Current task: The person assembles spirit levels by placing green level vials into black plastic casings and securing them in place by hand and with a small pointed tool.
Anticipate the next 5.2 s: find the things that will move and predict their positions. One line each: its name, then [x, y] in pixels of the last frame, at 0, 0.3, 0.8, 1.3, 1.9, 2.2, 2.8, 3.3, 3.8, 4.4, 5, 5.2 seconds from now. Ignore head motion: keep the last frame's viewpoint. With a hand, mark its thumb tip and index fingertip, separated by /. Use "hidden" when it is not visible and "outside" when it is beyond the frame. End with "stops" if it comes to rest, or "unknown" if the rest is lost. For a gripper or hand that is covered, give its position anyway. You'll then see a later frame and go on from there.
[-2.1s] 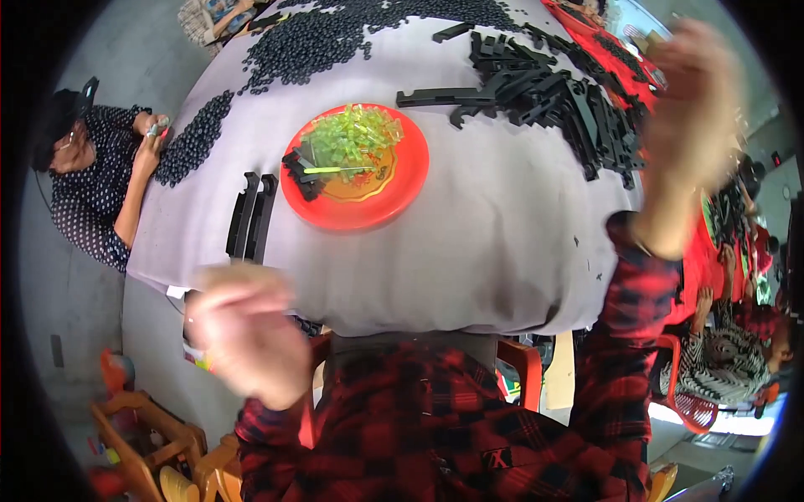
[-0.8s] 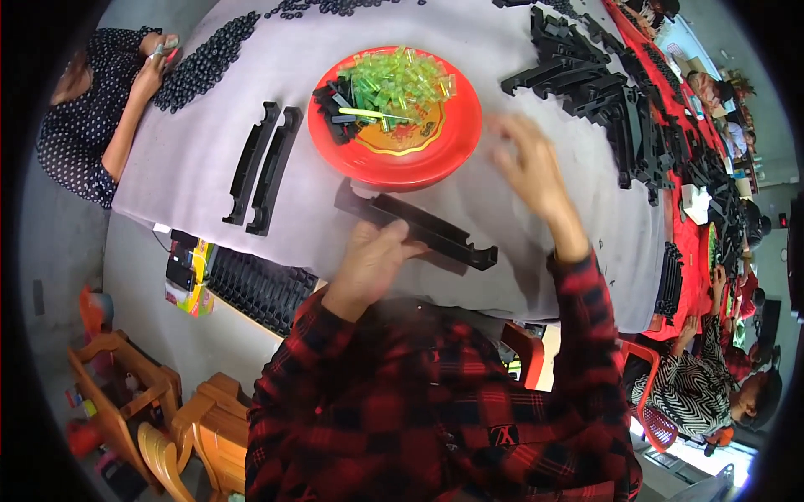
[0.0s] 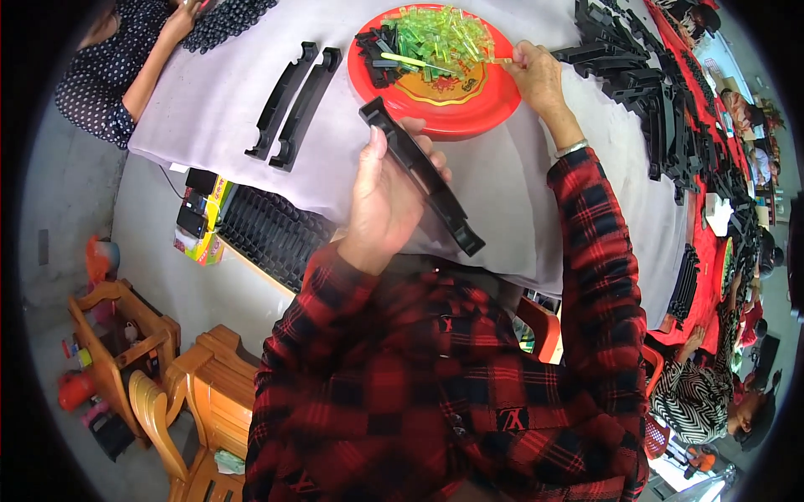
black plastic level casing: [423, 176] [444, 185] [510, 201] [508, 202] [502, 201] [502, 200] [509, 200] [516, 201] [512, 200] stops
green level vial: [499, 60] [539, 102] [610, 203] [540, 205] [512, 200] [509, 200] [514, 199] [518, 198] [510, 196] [501, 194] [501, 191] [509, 193]
left hand: [374, 127]/[420, 125] [422, 142]/[446, 142] [540, 215]/[536, 199] [480, 212]/[498, 183] [479, 209]/[493, 185] [480, 210]/[495, 187] [508, 199]/[511, 183] [510, 198]/[513, 189] [507, 194]/[509, 185] [475, 175]/[489, 157] [397, 71]/[410, 54] [392, 69]/[401, 55]
right hand: [505, 61]/[517, 57] [543, 108]/[542, 111] [616, 208]/[609, 197] [552, 211]/[554, 201] [526, 208]/[529, 200] [522, 203]/[528, 201] [521, 199]/[527, 199] [529, 216]/[534, 194] [524, 226]/[524, 197] [519, 223]/[521, 194] [508, 219]/[513, 198] [531, 218]/[537, 206]

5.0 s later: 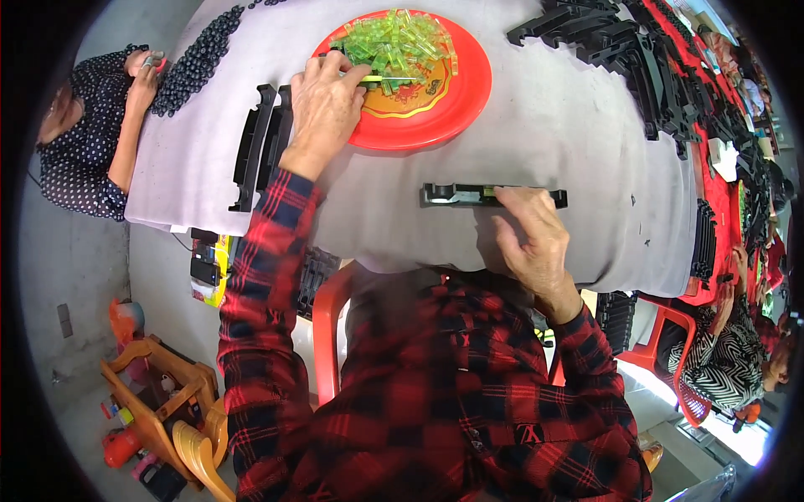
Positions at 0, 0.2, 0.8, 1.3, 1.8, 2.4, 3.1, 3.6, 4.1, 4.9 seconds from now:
pointed tool with yellow-green handle: [379, 79] [376, 79] [542, 162] [552, 189] [539, 190] [551, 180] [527, 176] [520, 176] [516, 176] [556, 175]
left hand: [359, 89]/[367, 68] [355, 87]/[361, 70] [497, 156]/[503, 141] [481, 206]/[490, 173] [485, 206]/[493, 196] [483, 207]/[488, 192] [481, 208]/[475, 196] stops
right hand: [503, 219]/[503, 198] [527, 213]/[530, 201] [533, 167]/[527, 153] [556, 181]/[543, 184] [533, 187]/[536, 193] [547, 172]/[540, 178] [525, 173]/[513, 179] [514, 176]/[508, 183] [505, 174]/[501, 182] [569, 166]/[550, 170]

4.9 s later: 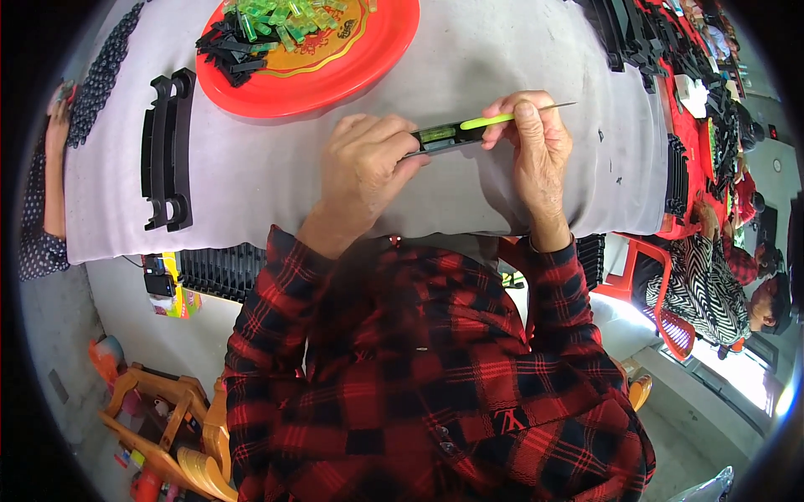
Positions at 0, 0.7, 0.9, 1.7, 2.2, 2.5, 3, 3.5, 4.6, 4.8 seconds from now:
black plastic level casing: [437, 138] [439, 137] [436, 140] [443, 135] [441, 139] [428, 148] [422, 158] [352, 155] [276, 176] [272, 167]
green level vial: [436, 134] [439, 132] [437, 134] [442, 132] [440, 134] [426, 143] [422, 152] [359, 155] [273, 168] hidden
pointed tool with yellow-green handle: [514, 115] [492, 121] [489, 123] [561, 106] [545, 127] [528, 119] [490, 111] stops
small black cover strip: hidden hidden hidden hidden hidden hidden hidden hidden [281, 44] [312, 63]
left hand: [421, 162]/[414, 150] [422, 160]/[429, 139] [421, 160]/[428, 141] [419, 157]/[423, 132] [415, 162]/[415, 132] [398, 170]/[399, 139] [388, 179]/[388, 146] [319, 170]/[316, 126] [293, 167]/[270, 135] [283, 151]/[263, 119]
right hand: [525, 102]/[502, 109] [478, 115]/[474, 123] [474, 114]/[470, 121] [569, 80]/[552, 94] [534, 105]/[542, 113] [516, 98]/[526, 113] [480, 127]/[487, 107] [405, 184]/[406, 152] [299, 46]/[300, 40] [329, 65]/[330, 65]

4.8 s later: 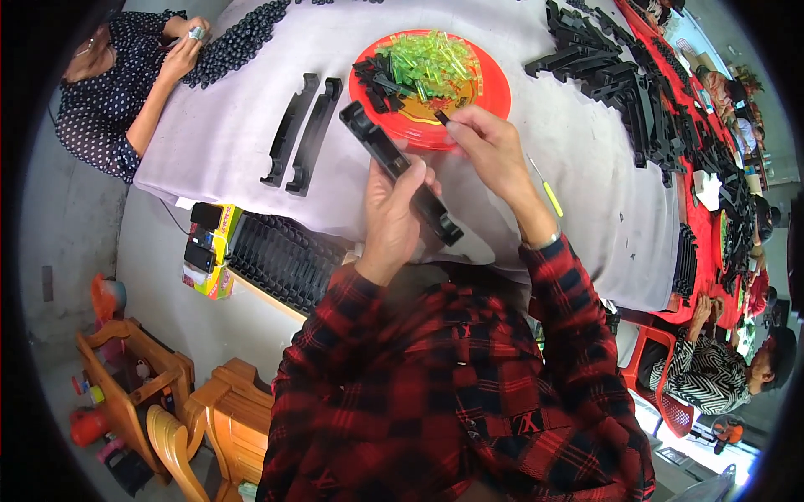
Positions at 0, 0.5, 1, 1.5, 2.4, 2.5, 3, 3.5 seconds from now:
black plastic level casing: [403, 174] [445, 171] [490, 166] [501, 157] [539, 167] [539, 169] [538, 181] [528, 174]
small black cover strip: [442, 118] [471, 167] [529, 177] [535, 175] [546, 176] [546, 177] [543, 180] [532, 176]
left hand: [418, 166]/[406, 141] [479, 174]/[457, 141] [522, 165]/[503, 138] [467, 123]/[504, 123] [541, 177]/[535, 135] [546, 185]/[538, 137] [554, 198]/[546, 150] [538, 183]/[529, 144]
right hand: [454, 123]/[453, 124] [482, 177]/[475, 180] [533, 183]/[525, 192] [551, 191]/[540, 209] [560, 191]/[546, 208] [563, 191]/[549, 209] [559, 194]/[548, 210] [550, 193]/[542, 212]

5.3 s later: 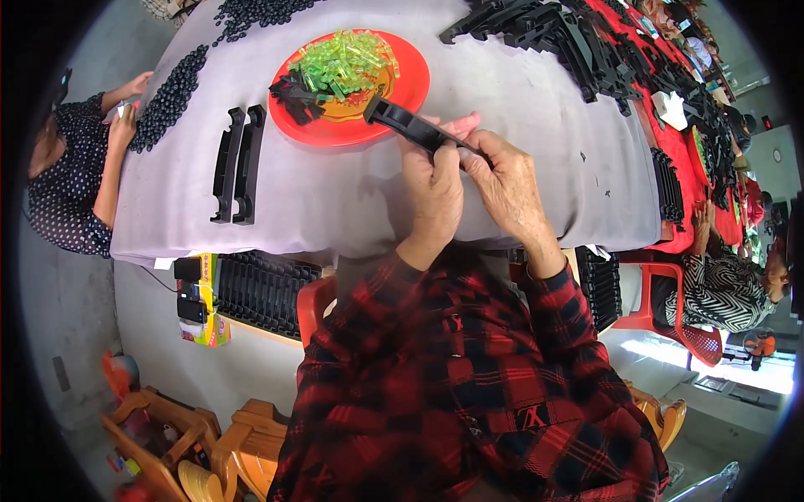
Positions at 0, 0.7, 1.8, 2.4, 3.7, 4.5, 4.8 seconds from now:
black plastic level casing: [437, 138] [448, 132] [433, 137] [427, 146] [422, 174] [437, 185] [445, 183]
small black cover strip: [450, 142] [458, 137] [443, 145] [433, 150] [421, 170] [437, 182] [446, 179]
left hand: [449, 143]/[433, 118] [443, 134]/[439, 119] [433, 136]/[423, 120] [422, 144]/[414, 132] [416, 178]/[414, 172] [411, 184]/[411, 176] [428, 179]/[426, 171]
right hand: [462, 156]/[461, 142] [472, 155]/[480, 155] [451, 148]/[458, 150] [442, 154]/[441, 154] [431, 175]/[437, 163] [464, 172]/[454, 167] [465, 174]/[460, 168]

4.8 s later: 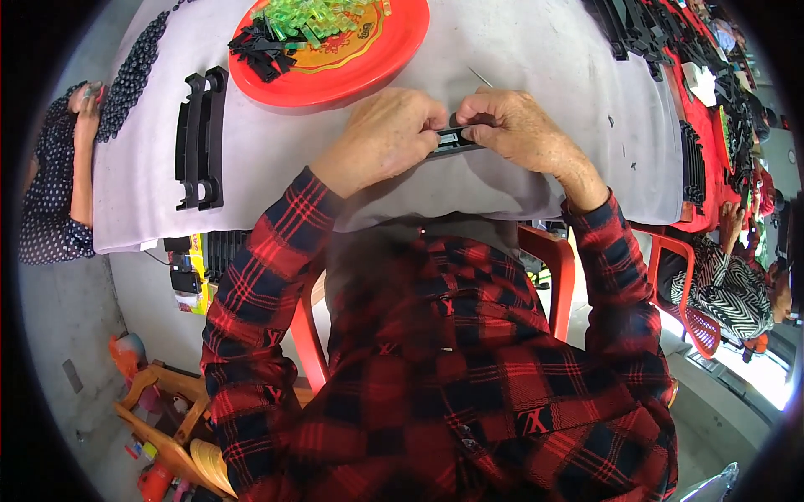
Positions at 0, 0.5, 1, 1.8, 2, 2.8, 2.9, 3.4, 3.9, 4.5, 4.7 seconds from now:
left hand: [427, 137]/[425, 126] [439, 137]/[432, 130] [444, 137]/[433, 131] [445, 140]/[440, 131] stops

